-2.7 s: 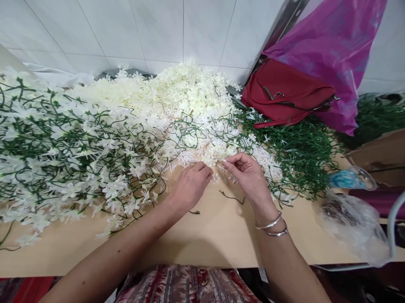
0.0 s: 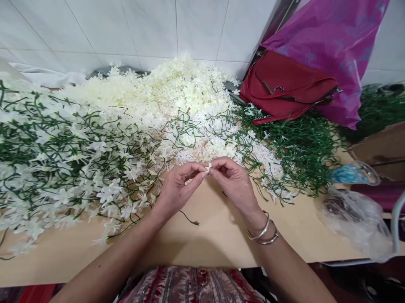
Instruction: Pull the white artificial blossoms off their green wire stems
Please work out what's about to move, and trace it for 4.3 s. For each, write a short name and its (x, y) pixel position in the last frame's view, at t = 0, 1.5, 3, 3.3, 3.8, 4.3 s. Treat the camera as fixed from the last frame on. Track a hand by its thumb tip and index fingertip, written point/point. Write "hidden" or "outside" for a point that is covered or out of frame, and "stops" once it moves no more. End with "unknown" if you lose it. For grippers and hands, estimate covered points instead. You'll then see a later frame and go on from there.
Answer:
green wire stem: (189, 219) (184, 208) (178, 208) (175, 206) (174, 206) hidden
white artificial blossom: (208, 168) (199, 183) (199, 186) (197, 186) (195, 187) hidden
left hand: (206, 174)/(207, 175) (194, 190)/(194, 188) (192, 190)/(194, 191) (192, 189)/(195, 193) (192, 188)/(194, 193) (106, 161)/(54, 126)
right hand: (208, 169)/(209, 166) (199, 182)/(200, 184) (197, 186)/(199, 184) (196, 186)/(199, 187) (193, 186)/(197, 190) (211, 169)/(211, 169)

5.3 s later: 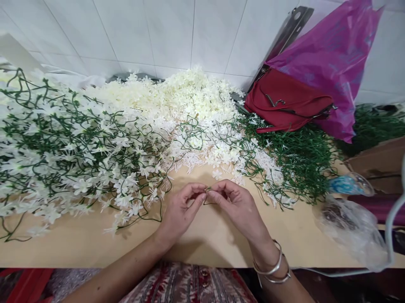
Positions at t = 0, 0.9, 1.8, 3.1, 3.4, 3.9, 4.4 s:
green wire stem: (208, 195) (206, 188) (200, 205) (198, 212) (198, 212) (198, 211) (199, 202)
white artificial blossom: hidden (218, 173) (219, 163) (219, 169) (219, 168) (217, 172) (223, 167)
left hand: (204, 195)/(206, 191) (206, 188)/(213, 184) (219, 162)/(214, 161) (213, 175)/(219, 168) (212, 174)/(217, 168) (210, 176)/(218, 172) (204, 173)/(209, 167)
right hand: (210, 192)/(210, 194) (230, 166)/(227, 167) (227, 168)/(225, 170) (220, 170)/(227, 162) (220, 170)/(227, 162) (216, 173)/(215, 169) (224, 167)/(226, 169)

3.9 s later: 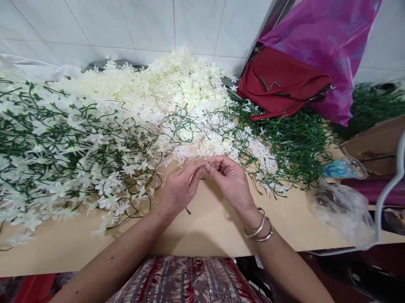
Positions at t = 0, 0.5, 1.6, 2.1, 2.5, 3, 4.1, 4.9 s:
green wire stem: (187, 208) (186, 199) (181, 206) (178, 210) (178, 211) (179, 208) (181, 201) (184, 199)
white artificial blossom: (207, 166) (212, 160) (197, 181) (197, 185) (194, 185) (191, 182) (182, 173) (188, 180)
left hand: (200, 170)/(208, 165) (192, 168)/(197, 161) (188, 183)/(188, 182) (189, 186)/(192, 186) (190, 184)/(191, 189) (187, 182)/(189, 185) (180, 180)/(179, 174) (185, 185)/(190, 174)
right hand: (205, 166)/(205, 162) (213, 160)/(216, 161) (196, 180)/(197, 180) (194, 185)/(198, 185) (191, 182)/(196, 184) (189, 180)/(193, 182) (205, 166)/(206, 165) (205, 169)/(204, 168)

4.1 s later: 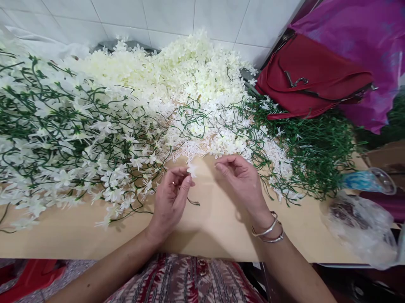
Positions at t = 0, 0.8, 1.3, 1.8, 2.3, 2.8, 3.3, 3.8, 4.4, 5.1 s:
white artificial blossom: (192, 170) (198, 178) (202, 184) (200, 182) (198, 176) (196, 177) (199, 163) (205, 164) (204, 162) (210, 162)
small white blossom piece: hidden (213, 169) (220, 162) (219, 162) (217, 164) (220, 164) (218, 165) (216, 166) (218, 164) (215, 167)
left hand: (189, 178)/(189, 171) (194, 184)/(202, 173) (196, 185)/(200, 184) (197, 185)/(199, 183) (194, 180)/(195, 174) (193, 178)/(192, 177) (197, 165)/(195, 166) (206, 163)/(202, 163) (208, 164)/(200, 165) (210, 163)/(206, 164)

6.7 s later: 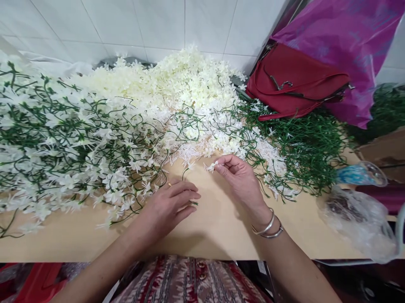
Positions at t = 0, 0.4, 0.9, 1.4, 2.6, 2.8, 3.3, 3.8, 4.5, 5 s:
green wire stem: (192, 202) (188, 175) (199, 170) (195, 172) (191, 171) (195, 165) (199, 168) (204, 171) stops
white artificial blossom: (211, 167) (215, 165) (211, 173) (207, 171) (211, 169) (218, 164) (218, 168) (213, 173) (212, 177) (212, 178)
left hand: (194, 203)/(200, 199) (202, 200)/(204, 202) (200, 174)/(203, 172) (203, 174)/(205, 174) (201, 174)/(204, 168) (193, 170)/(205, 164) (200, 172)/(208, 167) (202, 173)/(206, 183) (205, 176)/(209, 187) (207, 177)/(210, 188)
right hand: (214, 165)/(216, 165) (216, 164)/(217, 160) (210, 172)/(212, 172) (207, 170)/(209, 170) (212, 169)/(214, 168) (217, 162)/(219, 163) (218, 164)/(216, 164) (213, 171)/(212, 173) (212, 174)/(211, 176) (211, 174)/(211, 178)

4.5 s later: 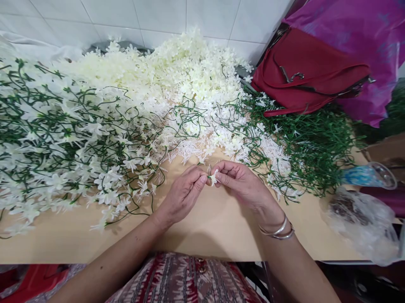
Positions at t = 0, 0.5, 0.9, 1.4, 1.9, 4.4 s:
left hand: (206, 176)/(210, 188) (208, 178)/(210, 189) (208, 179)/(211, 189) (207, 177)/(209, 189) (207, 177)/(207, 188) (131, 132)/(140, 95)
right hand: (213, 175)/(213, 177) (213, 175)/(213, 179) (212, 177)/(213, 180) (209, 176)/(211, 178) (208, 174)/(212, 175) (223, 159)/(219, 160)

